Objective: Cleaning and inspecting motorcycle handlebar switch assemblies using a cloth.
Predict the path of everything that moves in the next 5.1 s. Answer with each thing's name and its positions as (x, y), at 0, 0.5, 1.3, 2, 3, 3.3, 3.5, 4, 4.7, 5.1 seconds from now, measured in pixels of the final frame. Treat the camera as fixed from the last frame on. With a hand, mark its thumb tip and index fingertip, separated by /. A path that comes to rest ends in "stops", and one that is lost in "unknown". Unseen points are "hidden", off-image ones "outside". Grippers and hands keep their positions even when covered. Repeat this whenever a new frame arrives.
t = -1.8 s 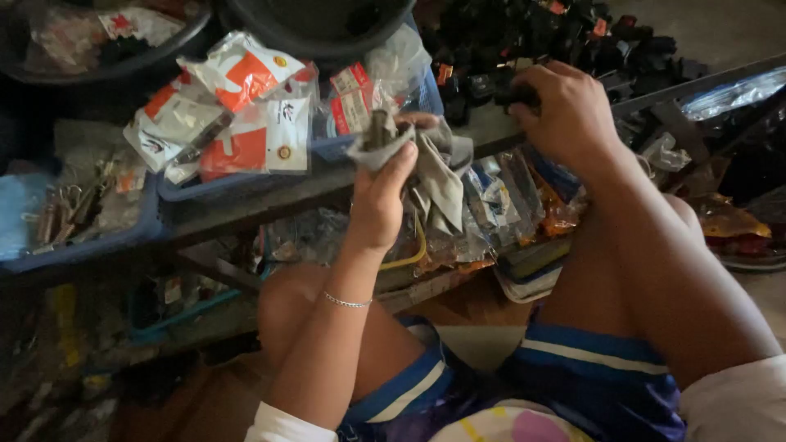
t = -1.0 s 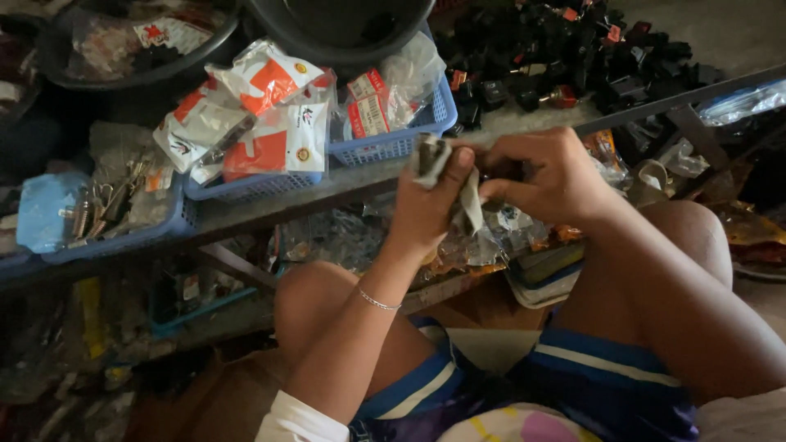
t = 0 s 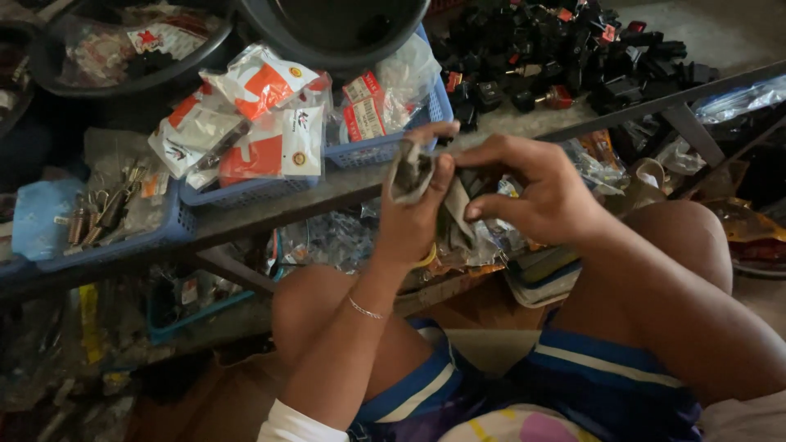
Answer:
grey-beige cloth: (440, 196) (498, 205) (459, 224) (461, 224) (509, 159) (493, 173) (482, 184) (523, 182) (471, 197) (481, 204)
black handlebar switch: (476, 179) (523, 135) (515, 133) (455, 167) (418, 139) (419, 159) (408, 139) (413, 137) (431, 152) (449, 167)
left hand: (449, 157)/(452, 122) (449, 217)/(470, 168) (460, 170)/(472, 176) (460, 173)/(457, 162) (412, 145)/(405, 119) (439, 162)/(433, 136) (400, 143)/(395, 122) (411, 145)/(408, 122) (429, 155)/(418, 133) (454, 172)/(445, 145)
right hand: (464, 216)/(459, 160) (541, 161)/(543, 120) (519, 157)/(526, 107) (474, 198)/(482, 153) (491, 229)/(490, 177) (449, 229)/(475, 214) (460, 240)/(467, 215) (530, 160)/(528, 145) (470, 230)/(464, 171) (466, 198)/(480, 178)

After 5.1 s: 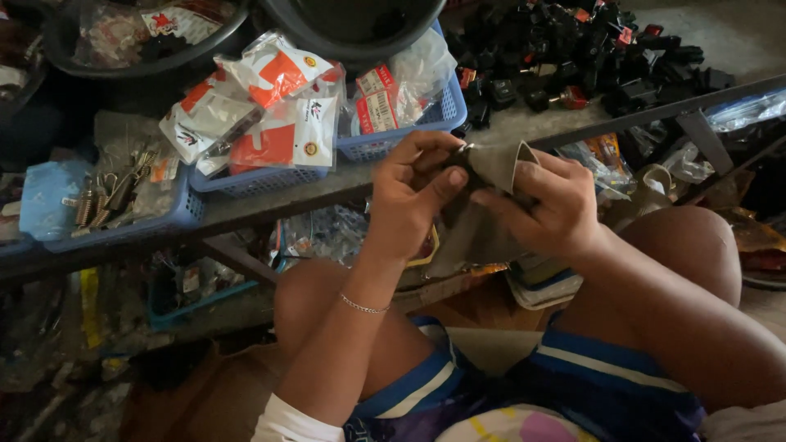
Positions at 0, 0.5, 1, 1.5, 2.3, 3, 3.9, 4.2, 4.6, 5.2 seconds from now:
grey-beige cloth: (489, 203) (489, 206) (493, 208) (512, 198) (524, 217) (512, 229) (518, 216) (519, 214) (517, 218) (528, 201)
black handlebar switch: (457, 165) (467, 176) (471, 178) (480, 179) (505, 196) (497, 187) (496, 181) (496, 177) (493, 182) (498, 183)
left hand: (462, 170)/(454, 142) (466, 180)/(461, 151) (484, 181)/(476, 153) (498, 209)/(481, 133) (509, 231)/(495, 173) (514, 223)/(490, 154) (505, 210)/(498, 168) (499, 207)/(496, 185) (502, 213)/(479, 161) (486, 186)/(497, 164)
right hand: (474, 197)/(488, 176) (478, 197)/(514, 207) (478, 203)/(502, 164) (486, 203)/(507, 155) (517, 213)/(520, 168) (517, 206)/(505, 169) (514, 199)/(516, 168) (515, 197)/(508, 165) (512, 200)/(508, 167) (503, 201)/(531, 151)

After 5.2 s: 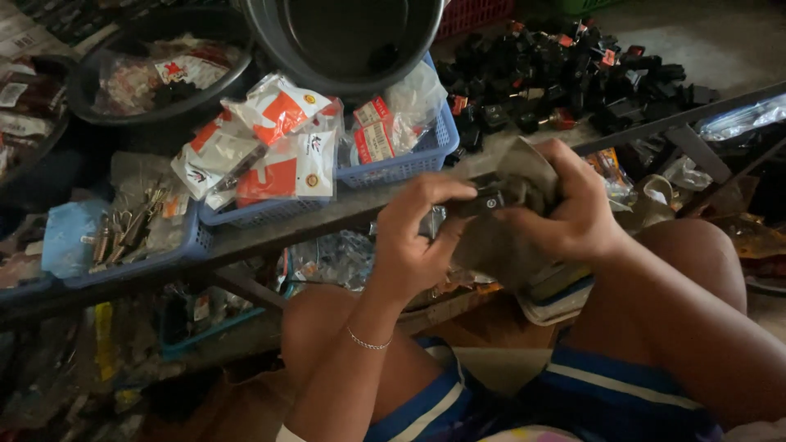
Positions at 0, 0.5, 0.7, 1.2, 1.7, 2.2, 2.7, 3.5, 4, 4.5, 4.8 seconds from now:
grey-beige cloth: (513, 215) (526, 238) (536, 245) (561, 217) (587, 176) (568, 201) (523, 248) (493, 251) (503, 250) (499, 231) (502, 246)
black handlebar switch: (481, 200) (472, 211) (457, 223) (411, 47) hidden hidden hidden hidden hidden hidden hidden
black handlebar switch: hidden hidden hidden hidden hidden hidden (496, 188) (454, 212) (440, 206) (431, 202) (411, 201)
left hand: (469, 203)/(476, 183) (500, 227)/(493, 193) (480, 239)/(479, 216) (341, 125)/(366, 91) (466, 225)/(477, 192) (470, 213)/(481, 199) (486, 222)/(485, 171) (456, 228)/(457, 197) (433, 215)/(446, 196) (431, 219)/(447, 191) (412, 205)/(420, 190)
right hand: (490, 216)/(512, 168) (487, 225)/(506, 212) (503, 225)/(525, 217) (528, 173)/(535, 175) (590, 100)/(582, 77) (527, 137)/(544, 110) (501, 209)/(491, 173) (485, 224)/(476, 183) (493, 208)/(476, 182) (502, 214)/(490, 175) (490, 221)/(484, 187)

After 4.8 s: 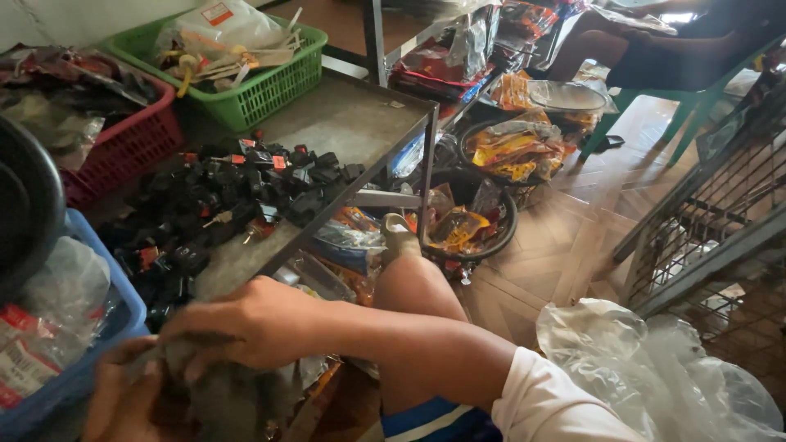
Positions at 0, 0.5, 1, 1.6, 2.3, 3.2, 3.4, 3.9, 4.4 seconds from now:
grey-beige cloth: (227, 381) (215, 372) (226, 350) (209, 377) (249, 310) (241, 311) (270, 330) (246, 328) (261, 347)
black handlebar switch: (147, 366) (167, 358) (160, 352) (147, 341) (200, 382) hidden hidden hidden hidden
black handlebar switch: hidden hidden hidden hidden hidden (165, 301) (175, 300) (198, 297) (189, 326)
left hand: (149, 370)/(155, 345) (187, 365)/(175, 334) (188, 333)/(200, 308) (143, 360)/(130, 327) (208, 376)/(222, 357) (46, 394)/(54, 341) (137, 371)/(141, 336) (193, 350)/(204, 327) (192, 342)/(198, 317)
right hand: (202, 364)/(171, 339) (216, 370)/(175, 338) (214, 365)/(178, 327) (204, 360)/(155, 340) (233, 293)/(207, 269) (233, 286)/(193, 286) (237, 299)/(188, 276) (228, 295)/(201, 281) (224, 305)/(192, 297)

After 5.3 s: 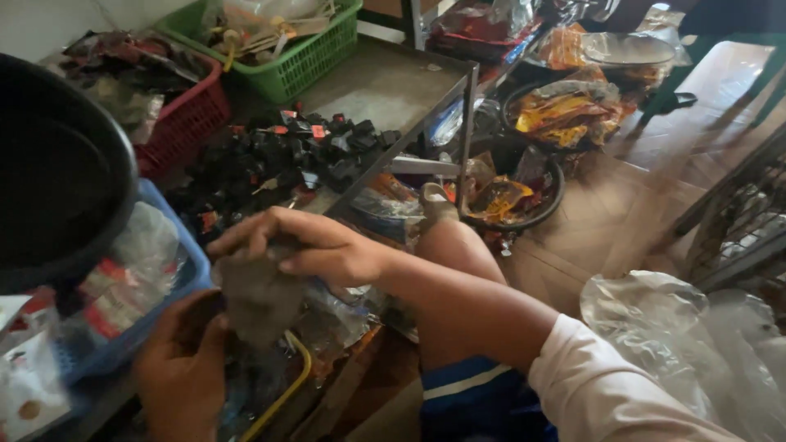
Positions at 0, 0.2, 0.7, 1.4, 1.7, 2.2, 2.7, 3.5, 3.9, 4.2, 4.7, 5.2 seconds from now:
grey-beige cloth: (260, 295) (223, 322) (213, 325) (214, 340) (234, 350) (249, 355) (260, 275) (277, 213) (281, 185) (272, 210) (227, 301) (247, 306)
black handlebar switch: hidden hidden hidden hidden hidden hidden hidden (179, 324) (197, 311) (226, 292) (220, 301) (213, 311)
left hand: (224, 322)/(215, 297) (246, 322)/(249, 305) (218, 306)/(193, 281) (217, 311)/(198, 292) (260, 338)/(201, 279) (260, 347)/(221, 285) (242, 316)/(217, 285) (114, 341)/(123, 293) (231, 303)/(211, 289) (272, 310)/(243, 294) (251, 311)/(232, 278) (245, 327)/(220, 301)
right hand: (282, 273)/(256, 263) (249, 361)/(186, 340) (229, 366)/(179, 338) (235, 355)/(181, 327) (232, 360)/(189, 342) (267, 321)/(217, 359) (264, 265)/(235, 255) (297, 216)/(265, 189) (296, 190)/(273, 158) (291, 223)/(270, 200) (247, 318)/(196, 276) (283, 302)/(228, 290)

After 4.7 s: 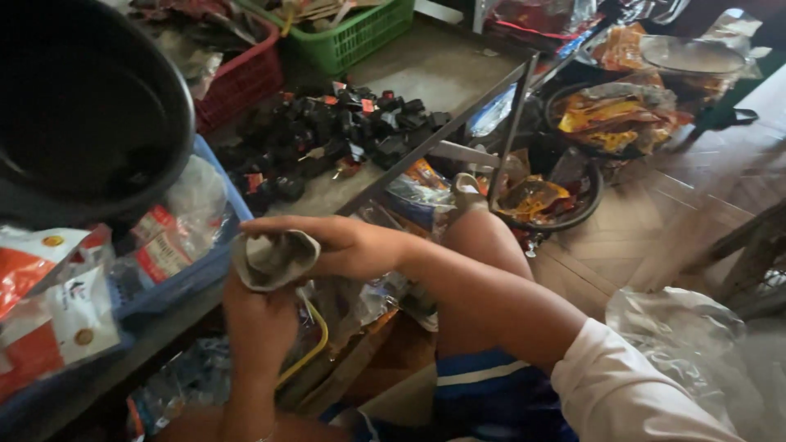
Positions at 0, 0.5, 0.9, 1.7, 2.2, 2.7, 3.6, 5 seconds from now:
grey-beige cloth: (276, 258) (291, 266) (291, 249) (294, 268) (304, 265) (313, 245) (303, 280) (309, 243)
black handlebar switch: (260, 259) (254, 268) (249, 275) (242, 285) (256, 271) (255, 259) (269, 271) (252, 283)
left hand: (291, 273)/(278, 238) (281, 288)/(262, 259) (279, 275)/(258, 244) (274, 276)/(255, 259) (282, 275)/(273, 245) (247, 278)/(237, 242) (280, 288)/(261, 247) (264, 292)/(266, 281)
right hand: (293, 277)/(251, 229) (324, 268)/(276, 248) (308, 249)/(279, 219) (308, 279)/(278, 249) (307, 271)/(293, 246) (314, 269)/(276, 215) (310, 283)/(288, 258) (310, 243)/(288, 212)

